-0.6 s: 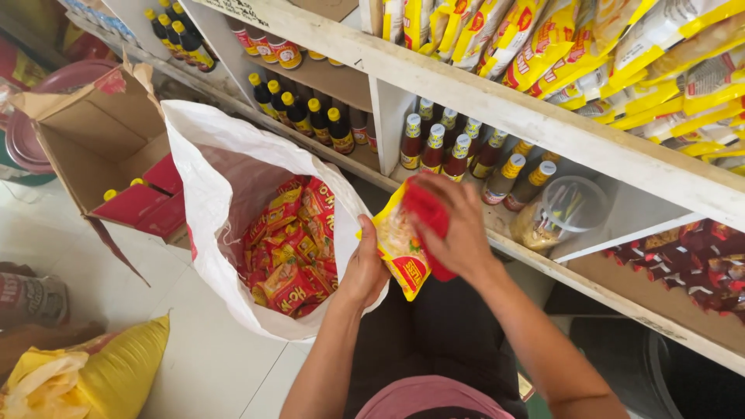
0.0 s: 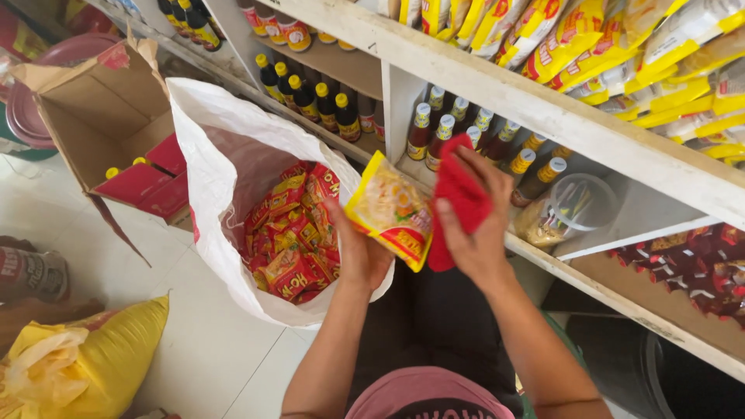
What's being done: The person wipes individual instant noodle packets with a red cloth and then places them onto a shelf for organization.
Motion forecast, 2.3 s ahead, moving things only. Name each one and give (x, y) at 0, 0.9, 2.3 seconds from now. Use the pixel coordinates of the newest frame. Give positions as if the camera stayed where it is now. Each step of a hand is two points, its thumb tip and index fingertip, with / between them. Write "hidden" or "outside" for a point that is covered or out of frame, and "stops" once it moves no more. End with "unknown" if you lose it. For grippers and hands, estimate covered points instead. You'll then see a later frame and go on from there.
yellow instant noodle packet: (390, 211) (370, 203) (369, 210)
red cloth: (459, 200) (443, 229) (414, 226)
left hand: (333, 206)/(390, 187) (379, 219)/(360, 191) (376, 226)/(393, 206)
right hand: (436, 203)/(454, 162) (464, 214)/(457, 198) (394, 249)/(382, 198)

